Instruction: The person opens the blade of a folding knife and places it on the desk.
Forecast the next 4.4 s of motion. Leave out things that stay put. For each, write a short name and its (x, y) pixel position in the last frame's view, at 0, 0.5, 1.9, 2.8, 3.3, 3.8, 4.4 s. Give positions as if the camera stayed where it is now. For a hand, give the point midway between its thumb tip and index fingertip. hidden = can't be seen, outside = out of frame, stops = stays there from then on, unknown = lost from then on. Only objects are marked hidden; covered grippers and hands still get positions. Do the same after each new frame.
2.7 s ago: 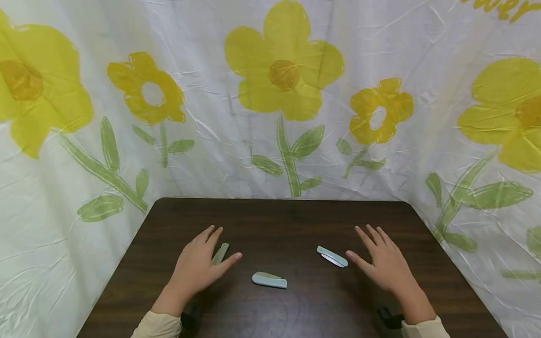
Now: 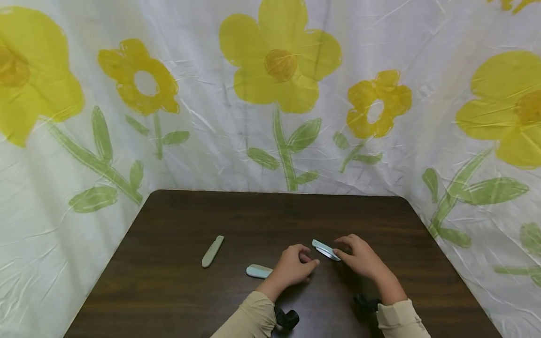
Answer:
light blue folding knife: (325, 250) (324, 249) (327, 250) (316, 243) (310, 243) (307, 243) (305, 243)
left hand: (312, 258) (318, 255) (320, 250) (311, 244) (306, 243) (301, 243) (297, 244)
right hand: (330, 247) (328, 249) (326, 254) (312, 240) (307, 239) (304, 240) (303, 240)

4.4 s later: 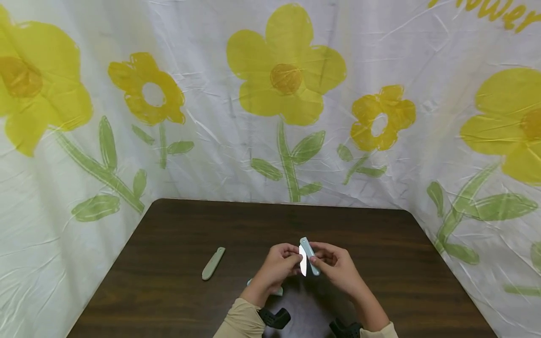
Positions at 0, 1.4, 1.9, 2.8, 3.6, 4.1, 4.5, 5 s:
light blue folding knife: (309, 255) (310, 249) (310, 251) (311, 256) (307, 263) (302, 267) (298, 268) (294, 273)
left hand: (300, 256) (297, 254) (294, 254) (293, 259) (286, 262) (282, 266) (281, 268) (278, 271)
right hand: (306, 252) (309, 250) (308, 251) (312, 255) (308, 262) (304, 266) (302, 267) (300, 270)

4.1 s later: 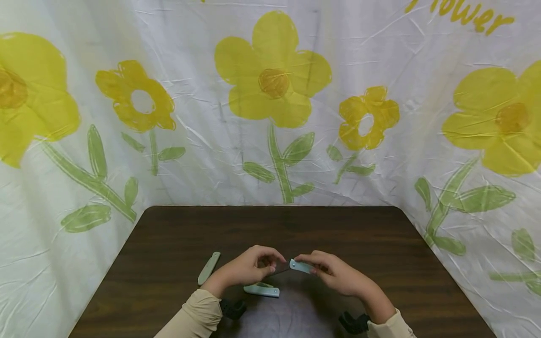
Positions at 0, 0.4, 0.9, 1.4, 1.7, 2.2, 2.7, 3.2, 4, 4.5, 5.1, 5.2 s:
light blue folding knife: (296, 266) (291, 267) (285, 270) (284, 271) (283, 272) (282, 270) stops
left hand: (277, 266) (276, 268) (273, 272) (272, 273) (270, 272) (267, 269) (263, 268) (262, 269) (260, 287) (260, 291) (267, 289) (268, 288)
right hand: (298, 265) (297, 266) (295, 270) (294, 272) (291, 274) (290, 272) (290, 271) (292, 270) (281, 272) (275, 280) (273, 290) (274, 289)

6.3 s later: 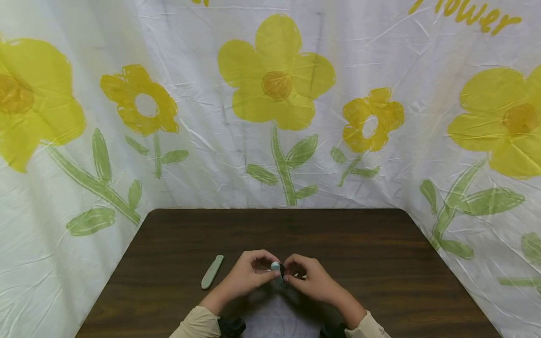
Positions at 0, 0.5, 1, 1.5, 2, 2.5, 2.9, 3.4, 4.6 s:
light blue folding knife: (278, 273) (282, 274) (283, 274) (284, 273) (285, 270) (286, 259) (287, 253) (285, 256) (289, 249)
left hand: (276, 270) (280, 266) (281, 264) (280, 261) (280, 256) (274, 243) (269, 236) stops
right hand: (280, 276) (280, 267) (282, 266) (286, 262) (289, 257) (299, 245) (302, 241) (299, 243) (308, 241)

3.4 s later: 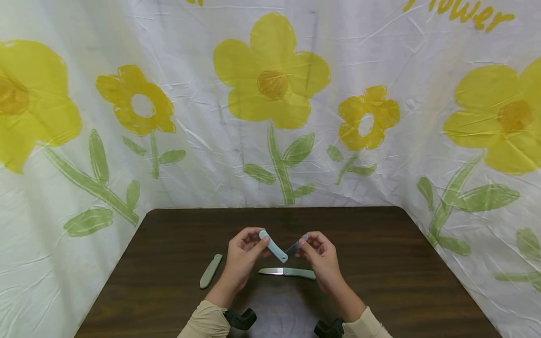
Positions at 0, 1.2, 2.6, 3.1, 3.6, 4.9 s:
light blue folding knife: (282, 254) (285, 247) (281, 242) (279, 245) (282, 251) (286, 284)
left hand: (264, 237) (262, 234) (258, 229) (257, 232) (260, 242) (261, 279)
right hand: (296, 241) (305, 239) (301, 250) (300, 258) (307, 262) (310, 288)

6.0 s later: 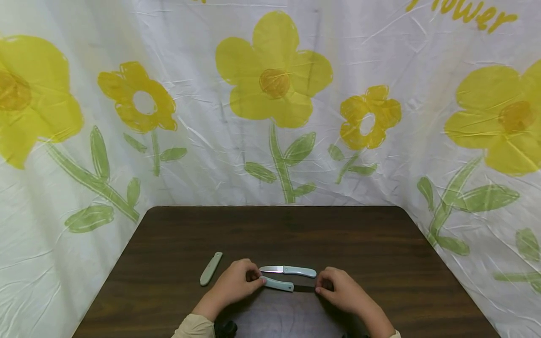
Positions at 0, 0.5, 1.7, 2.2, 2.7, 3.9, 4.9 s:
pale green folding knife: (211, 269) (211, 269) (211, 269) (213, 264) (215, 260) (215, 260) (227, 267)
left hand: (261, 282) (260, 281) (241, 271) (229, 267) (218, 259) (212, 263) (226, 260)
right hand: (312, 290) (313, 288) (298, 282) (278, 281) (255, 285) (230, 281) (226, 274)

